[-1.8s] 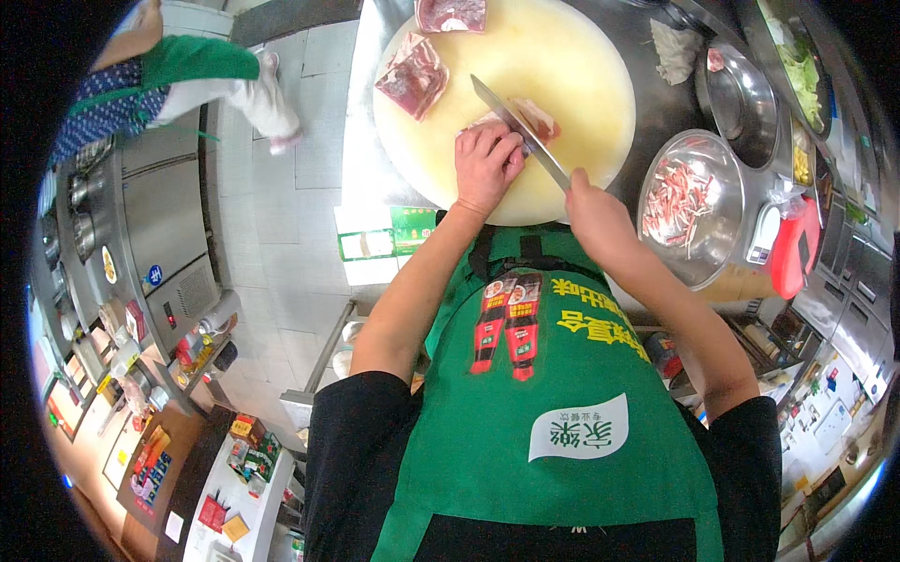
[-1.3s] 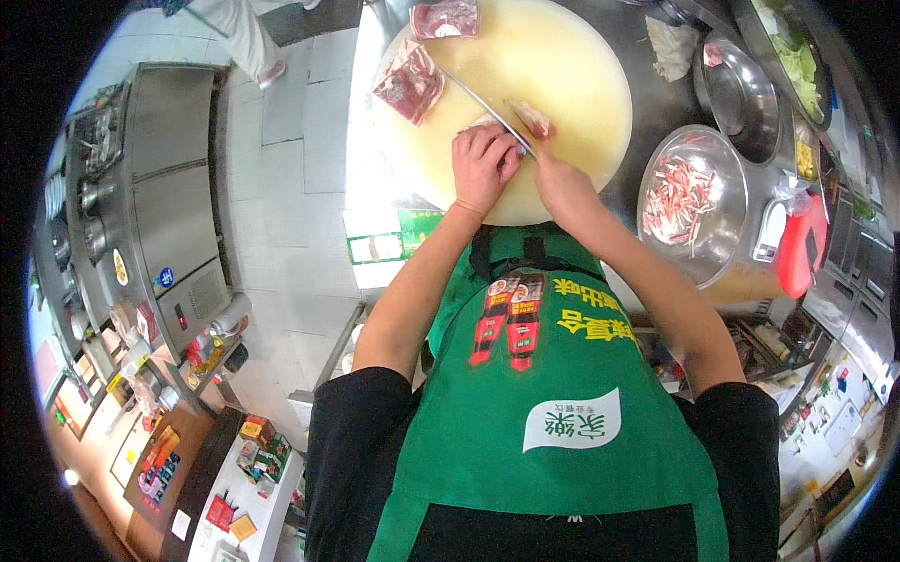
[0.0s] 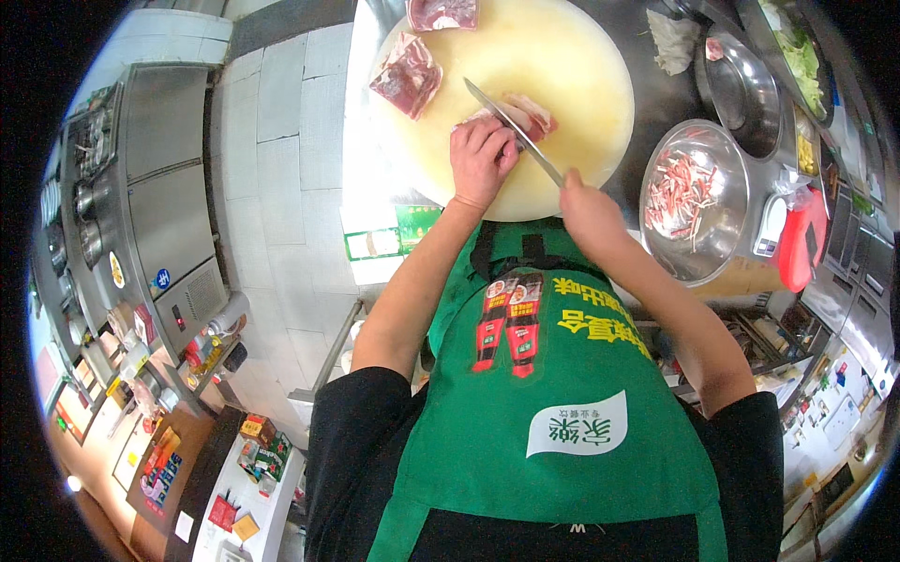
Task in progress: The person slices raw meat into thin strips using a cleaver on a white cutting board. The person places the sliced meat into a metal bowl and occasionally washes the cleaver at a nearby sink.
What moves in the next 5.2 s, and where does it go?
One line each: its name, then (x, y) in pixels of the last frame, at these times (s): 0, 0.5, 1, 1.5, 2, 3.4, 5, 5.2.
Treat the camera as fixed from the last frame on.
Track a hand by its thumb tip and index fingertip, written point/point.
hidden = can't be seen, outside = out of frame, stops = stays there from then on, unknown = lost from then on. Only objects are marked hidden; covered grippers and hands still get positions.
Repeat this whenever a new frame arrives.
cleaver with wooden handle: (513, 129) (529, 137) (513, 134) (490, 104) (521, 140) (521, 137) (594, 140) (595, 135)
small chunk of raw meat: (485, 124) (487, 124) (485, 126) (482, 124) (483, 126) (489, 137) (457, 134) (457, 134)
stack of raw meat slices: (530, 115) (530, 115) (530, 115) (530, 115) (530, 115) (530, 115) (560, 141) (560, 136)
left hand: (510, 146)/(509, 138) (505, 146)/(503, 137) (507, 147)/(506, 138) (509, 148)/(511, 139) (501, 147)/(500, 138) (492, 152)/(489, 132) (543, 135)/(557, 116) (556, 134)/(563, 119)
right hand: (564, 188)/(567, 182) (576, 197)/(583, 193) (568, 200)/(574, 194) (543, 168)/(548, 161) (570, 204)/(578, 198) (565, 196)/(570, 188) (599, 199)/(607, 200) (600, 195)/(608, 195)

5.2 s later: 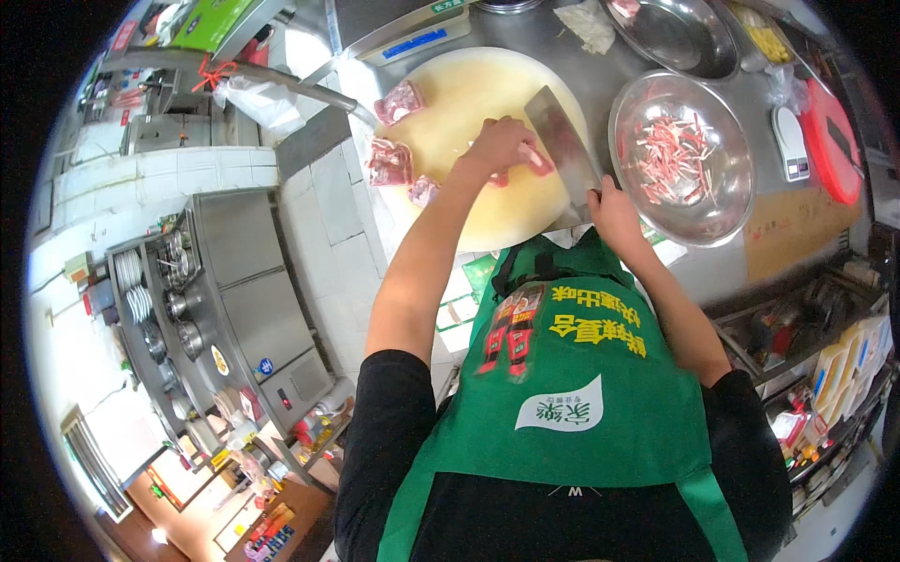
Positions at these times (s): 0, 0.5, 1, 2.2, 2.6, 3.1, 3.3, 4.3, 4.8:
cleaver with wooden handle: (562, 143) (562, 143) (562, 143) (565, 141) (562, 140) (560, 138) (568, 148) (520, 179) (460, 137)
small chunk of raw meat: (423, 191) (423, 191) (423, 191) (425, 140) (467, 100) stops
stack of raw meat slices: (526, 159) (490, 164) (494, 167) (492, 164) (492, 164) (489, 166) (489, 173) (424, 204) (395, 273)
left hand: (528, 159)/(529, 144) (480, 177)/(480, 146) (488, 186)/(492, 156) (438, 161)/(424, 139) (511, 164)/(501, 135) (514, 182)/(510, 154) (513, 191)/(507, 162) (406, 202)/(410, 198) (379, 274)/(381, 269)
right hand: (592, 194)/(602, 191) (589, 193)/(599, 187) (589, 193)/(600, 189) (592, 195)/(603, 192) (590, 195)/(602, 192) (588, 193)/(600, 191) (590, 199)/(596, 195) (548, 215)/(566, 213) (526, 163)/(524, 157)

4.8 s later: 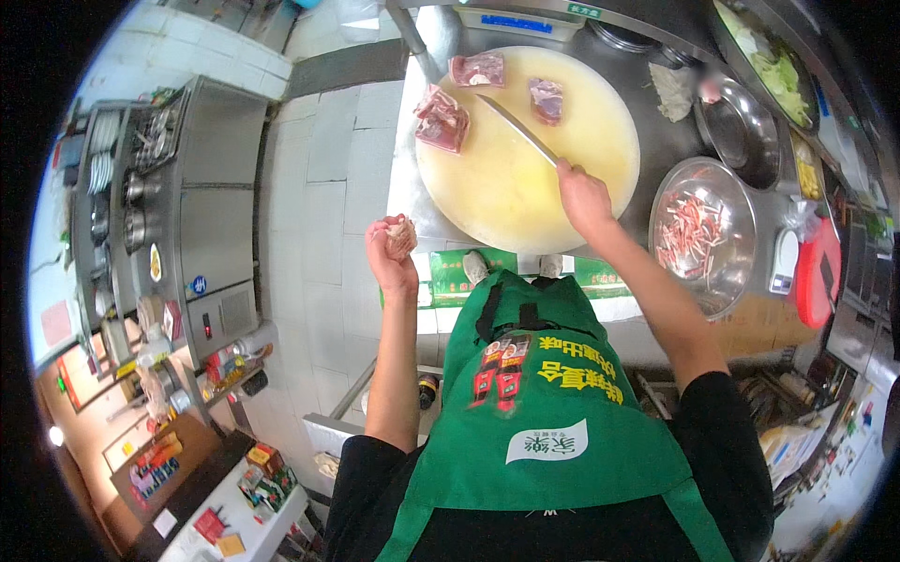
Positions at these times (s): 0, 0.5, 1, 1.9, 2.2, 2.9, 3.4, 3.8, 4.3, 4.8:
cleaver with wooden handle: (519, 129) (533, 198) (590, 215) (463, 210) (529, 237) (785, 410) (835, 419) (841, 375) (872, 299) (859, 273)
stack of raw meat slices: (399, 236) (392, 191) (511, 133) (511, 133) (511, 133) (511, 133) hidden hidden hidden hidden
left hand: (380, 231)/(384, 225) (402, 180)/(401, 176) (503, 175)/(503, 146) (463, 249)/(450, 211) (393, 307)/(392, 273) (766, 337)/(769, 339) (838, 363)/(840, 365) (832, 326)/(830, 327) (854, 293)/(855, 292) (868, 238)/(868, 234)
right hand: (570, 182)/(570, 176) (581, 236)/(583, 223) (584, 261)/(588, 272) (469, 263)/(478, 271) (540, 297)/(546, 308) (762, 421)/(761, 422) (821, 429)/(819, 427) (833, 383)/(831, 379) (865, 305)/(864, 305) (857, 293)/(856, 292)

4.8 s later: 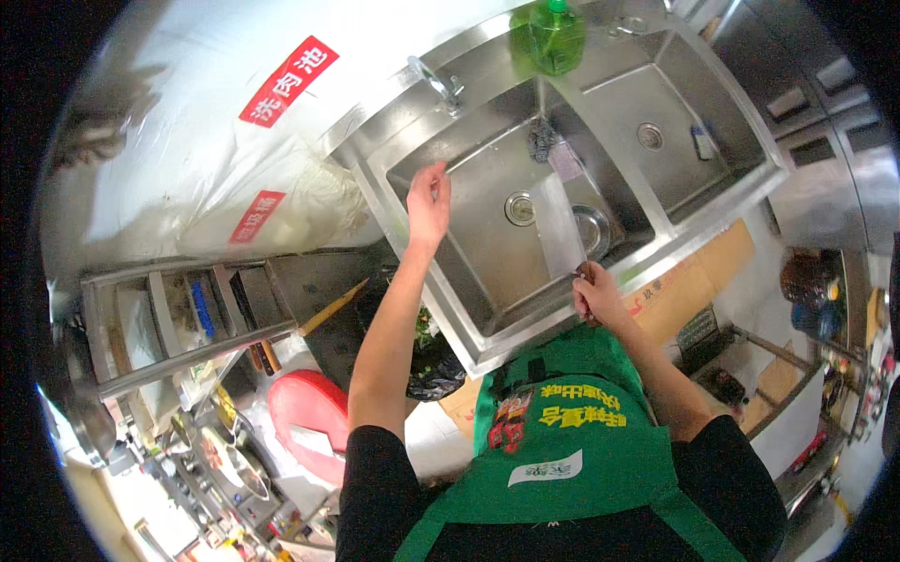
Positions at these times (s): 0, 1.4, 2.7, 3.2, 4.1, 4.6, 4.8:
cleaver with wooden handle: (558, 225) (510, 168) (519, 152) (519, 159) (569, 173) (588, 166) (584, 182)
chrome faucet handle: (454, 87) (454, 87) (454, 87) (454, 87) (454, 87) (463, 97) (446, 105)
left hand: (445, 174)/(444, 163) (471, 167)/(444, 166) (502, 169)/(498, 161) (521, 184)/(508, 159) (458, 135)/(459, 145) (481, 97)/(472, 103) (483, 87)/(470, 82)
right hand: (577, 279)/(578, 276) (570, 200)/(562, 194) (571, 182)/(570, 164) (574, 186)/(575, 168) (611, 209)/(607, 196) (626, 214)/(622, 200) (622, 220)/(617, 205)

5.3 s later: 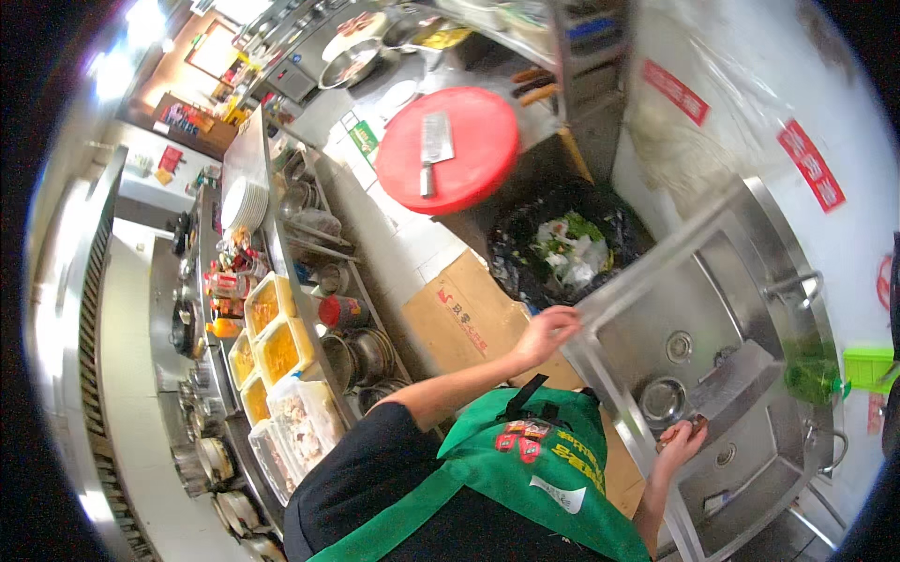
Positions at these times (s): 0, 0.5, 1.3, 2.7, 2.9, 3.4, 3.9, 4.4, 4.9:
cleaver with wooden handle: (734, 385) (613, 191) (359, 33) (364, 39) (365, 40) (368, 40) (358, 45) (355, 47) (348, 45)
stack of raw meat slices: hidden hidden (284, 46) (341, 29) (347, 30) (338, 35) stops
left hand: (577, 332)/(579, 326) (380, 303)/(378, 298) (304, 235)/(307, 235) (352, 40)/(357, 30) (360, 42)/(364, 35) (354, 51)/(361, 42) (347, 51)/(354, 41) stops
right hand: (688, 421)/(693, 418) (598, 246)/(590, 267) (365, 55)/(360, 65) (349, 55)/(356, 54) (348, 56)/(354, 55) (349, 57)/(356, 55) (341, 59)/(345, 61) stops

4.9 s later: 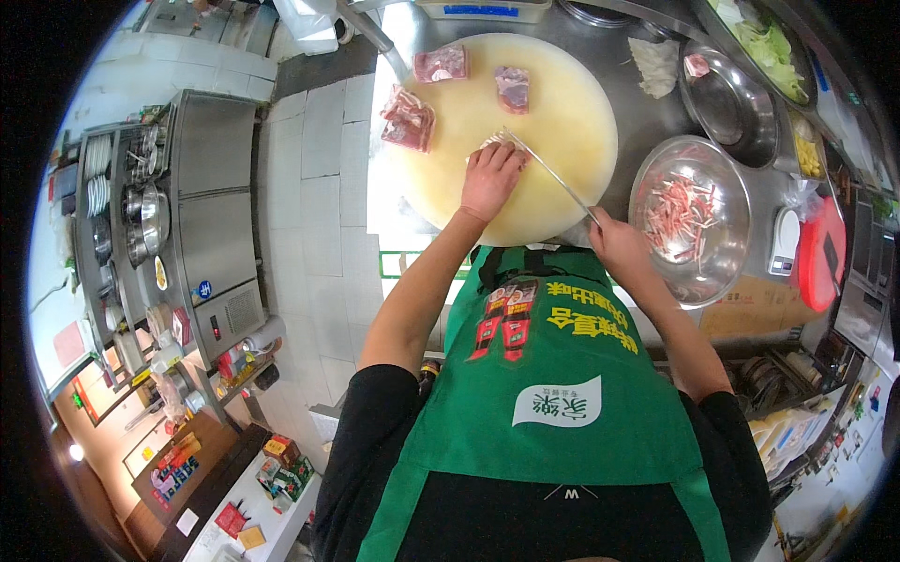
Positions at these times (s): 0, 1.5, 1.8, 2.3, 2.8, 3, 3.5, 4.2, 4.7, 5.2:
cleaver with wooden handle: (547, 170) (528, 155) (525, 144) (522, 148) (537, 167) (532, 166) (528, 157) (524, 154) (493, 127) (495, 140)
right hand: (594, 227)/(596, 220) (572, 207)/(576, 207) (567, 194)/(573, 194) (565, 200)/(570, 200) (581, 218)/(586, 218) (573, 215)/(577, 211) (574, 212)/(579, 212) (570, 208)/(575, 207) (536, 171)/(542, 170) (545, 190)/(547, 187)

